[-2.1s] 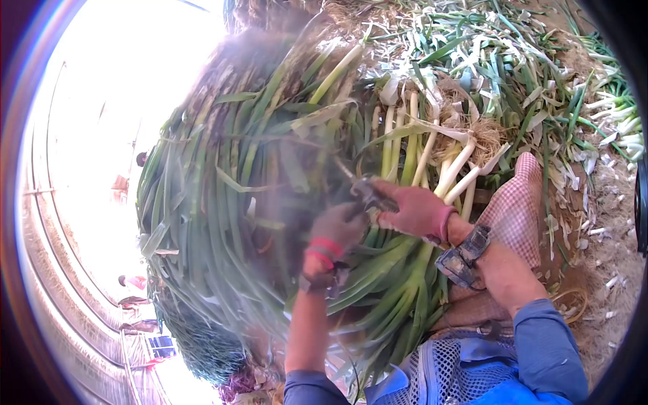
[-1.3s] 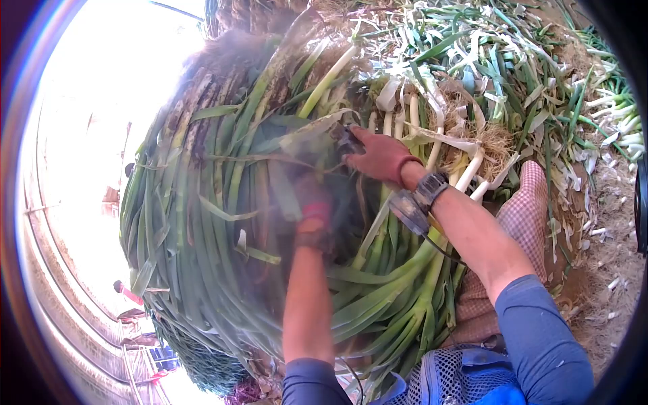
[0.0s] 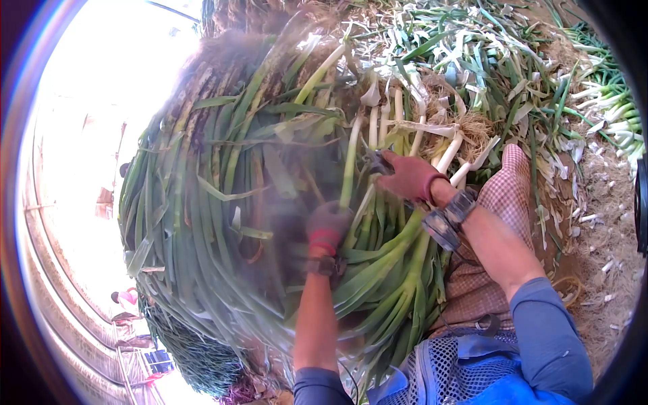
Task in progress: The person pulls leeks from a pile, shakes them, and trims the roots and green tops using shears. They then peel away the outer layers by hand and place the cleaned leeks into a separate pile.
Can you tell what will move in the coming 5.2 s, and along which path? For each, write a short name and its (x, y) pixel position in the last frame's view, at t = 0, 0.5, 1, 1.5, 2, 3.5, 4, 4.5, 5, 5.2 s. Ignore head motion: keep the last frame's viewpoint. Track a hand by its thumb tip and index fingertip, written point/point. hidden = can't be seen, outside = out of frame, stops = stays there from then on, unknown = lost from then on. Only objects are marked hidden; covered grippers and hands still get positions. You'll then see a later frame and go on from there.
dark handheld trimming tool with metal tip: (378, 162) (377, 148) (383, 152) (387, 174) (374, 186) (328, 243) (327, 249) (323, 294) (302, 271) (286, 241)
slender leek: (348, 179) (349, 176) (353, 178) (355, 196) (327, 194) stops
slender leek: hidden hidden hidden hidden hidden (207, 209) (224, 204) (244, 232) (249, 231) (245, 234)
left hand: (349, 208)/(341, 202) (350, 208)/(341, 201) (339, 216)/(337, 210) (353, 237)/(350, 226) (236, 253)/(226, 243) (244, 250)/(229, 240) (239, 215)/(238, 205) (277, 251)/(260, 250) (287, 252)/(259, 249) (285, 253)/(256, 249)
right hand: (379, 178)/(387, 153) (374, 162)/(385, 148) (383, 167)/(391, 150) (390, 195)/(390, 153) (380, 210)/(379, 168) (345, 273)/(334, 215) (346, 285)/(334, 225) (344, 324)/(323, 268) (317, 298)/(306, 243) (298, 263)/(288, 210)

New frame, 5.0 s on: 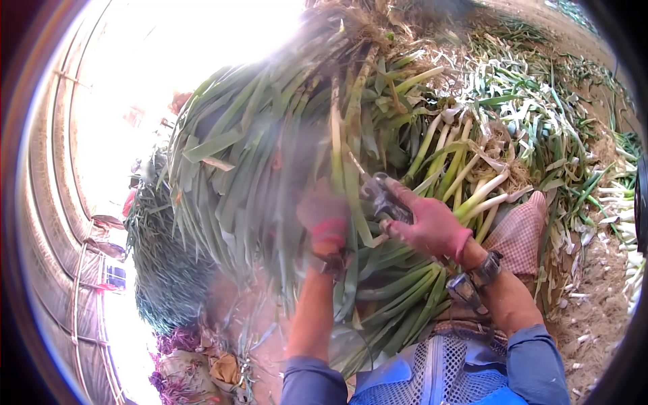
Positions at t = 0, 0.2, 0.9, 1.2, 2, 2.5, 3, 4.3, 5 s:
dark handheld trimming tool with metal tip: (382, 198) (376, 172) (372, 145) (378, 153) (416, 157) (415, 183) (424, 193) (398, 178) (397, 134)
slender leek: (337, 157) (333, 156) (333, 151) (349, 158) (403, 184) (422, 174) (467, 131) stops
thick leek: (353, 113) (353, 113) (353, 113) (353, 113) (353, 113) (353, 113) (368, 117) (369, 116) (373, 109)
left hand: (353, 193)/(326, 182) (353, 192)/(328, 178) (352, 193)/(330, 183) (360, 199)/(341, 186) (392, 228)/(371, 207) (402, 219)/(383, 196) (367, 163)/(353, 150) (380, 162)/(355, 139) (375, 149)/(358, 134)
right hand: (387, 223)/(391, 181) (381, 191)/(386, 151) (376, 160)/(379, 125) (383, 172)/(388, 135) (415, 174)/(427, 137) (423, 200)/(424, 162) (426, 216)/(428, 173) (401, 201)/(406, 164) (399, 149)/(411, 120)

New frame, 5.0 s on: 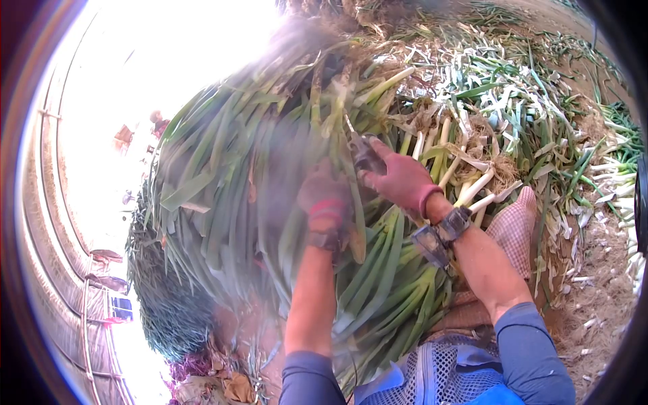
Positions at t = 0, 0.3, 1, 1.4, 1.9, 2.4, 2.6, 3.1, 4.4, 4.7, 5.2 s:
dark handheld trimming tool with metal tip: (364, 155) (366, 117) (388, 200) (382, 182) (384, 149) (394, 156) (407, 202) (422, 227) (365, 188) (360, 142) (375, 215)
thick leek: (336, 132) (337, 124) (347, 140) (348, 150) (354, 153) (360, 165) (377, 167) (396, 180) (408, 188) stops
long leek: (315, 113) (315, 113) (315, 113) (315, 113) (315, 113) (315, 113) (315, 113) (315, 113) (325, 158) (326, 165) (329, 166)
left hand: (345, 171)/(327, 157) (345, 169)/(326, 160) (355, 179)/(331, 174) (353, 195)/(329, 183) (360, 196)/(333, 186) (364, 205)/(342, 195) (372, 210)/(350, 203) (388, 217)/(367, 210) (332, 188)/(316, 185) (331, 201)/(311, 192) (335, 202)/(315, 196)
right hand: (368, 171)/(379, 136) (362, 129)/(375, 101) (391, 223)/(393, 178) (384, 204)/(391, 165) (384, 167)/(395, 133) (394, 175)/(403, 147) (408, 219)/(407, 177) (425, 249)/(426, 203) (366, 207)/(373, 167) (359, 157)/(372, 126) (379, 233)/(375, 190)

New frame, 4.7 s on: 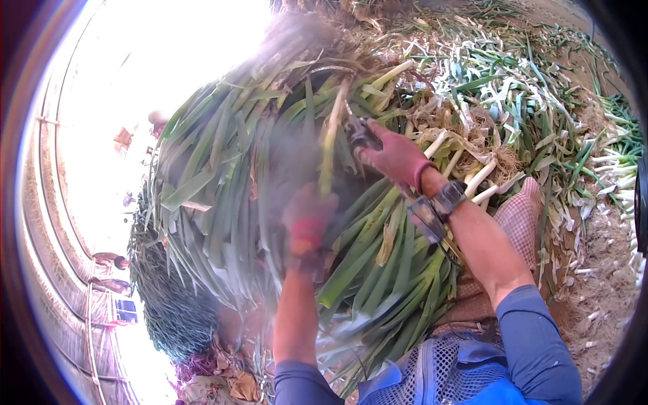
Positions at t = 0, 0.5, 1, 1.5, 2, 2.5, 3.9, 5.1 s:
dark handheld trimming tool with metal tip: (361, 135) (378, 208) (371, 228) (375, 178) (377, 127) (384, 137) (394, 143) (481, 187)
thick leek: (425, 157) (425, 157) (425, 157) (425, 157) (425, 157) (425, 157) (425, 157) (431, 180)
long leek: (328, 157) (330, 158) (328, 158) (331, 165) (339, 165) (347, 173) (371, 201) (410, 179)
left hand: (333, 195)/(313, 186) (337, 196)/(318, 190) (336, 194)/(316, 188) (338, 198)/(319, 191) (347, 205)/(326, 197) (354, 209)/(331, 198) (383, 250)/(360, 245) (404, 207)/(381, 198)
right hand: (361, 150)/(373, 118) (383, 225)/(378, 182) (377, 252)/(376, 207) (374, 199)/(384, 159) (375, 141)/(388, 112) (381, 152)/(394, 123) (394, 152)/(392, 132) (484, 201)/(481, 169)

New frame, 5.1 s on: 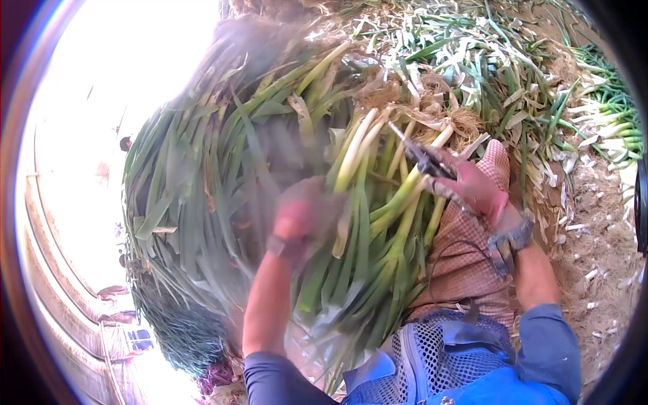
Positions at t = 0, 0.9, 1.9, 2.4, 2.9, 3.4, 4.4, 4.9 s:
dark handheld trimming tool with metal tip: (426, 161) (411, 209) (429, 200) (501, 184) hidden hidden hidden hidden
thick leek: (345, 170) (347, 141) (365, 133) hidden hidden hidden hidden hidden
bunch of peeled leeks with roots: hidden hidden hidden (315, 156) (275, 211) (299, 228) (262, 280) (209, 313)
handful of outer leek leaves: hidden hidden hidden hidden hidden hidden (331, 257) (319, 288)
left hand: (347, 195)/(325, 188) (339, 159)/(327, 155) (370, 160)/(349, 158) (321, 177)/(313, 172) (286, 251)/(286, 229) (320, 261)/(314, 233) (267, 277)/(273, 272) (204, 303)/(206, 290)
right hand: (429, 177)/(426, 141) (416, 231)/(416, 192) (433, 221)/(431, 185) (499, 207)/(508, 171) (383, 155)/(394, 115) (335, 168)/(328, 157) (336, 290)/(321, 270) (359, 264)/(357, 260)

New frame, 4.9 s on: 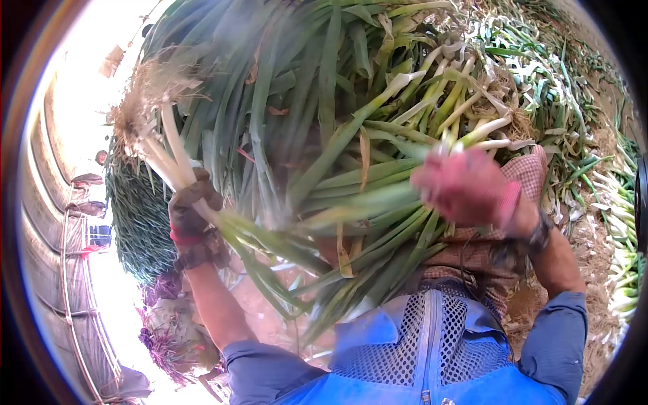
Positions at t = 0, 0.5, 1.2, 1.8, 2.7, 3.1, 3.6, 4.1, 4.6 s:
bunch of peeled leeks with roots: (197, 200) (175, 268) (198, 235) (387, 184) (450, 199) (505, 187) (633, 163) (591, 187) (623, 180)
handful of outer leek leaves: (370, 200) (340, 154) (442, 129) hidden hidden hidden hidden hidden hidden
left hand: (196, 185)/(204, 169) (159, 252)/(159, 237) (197, 218)/(203, 208) (382, 191)/(384, 167) (464, 251)/(468, 213) (493, 219)/(497, 185) (568, 180)/(579, 159) (501, 133)/(491, 126) (616, 149)/(608, 166)
right hand: (429, 186)/(430, 180) (375, 140)/(358, 107) (498, 35)/(494, 28) (429, 189)/(414, 171) (491, 189)/(498, 181) (550, 200)/(551, 185) (633, 220)/(636, 216) (599, 244)/(596, 247) (621, 261)/(624, 252)

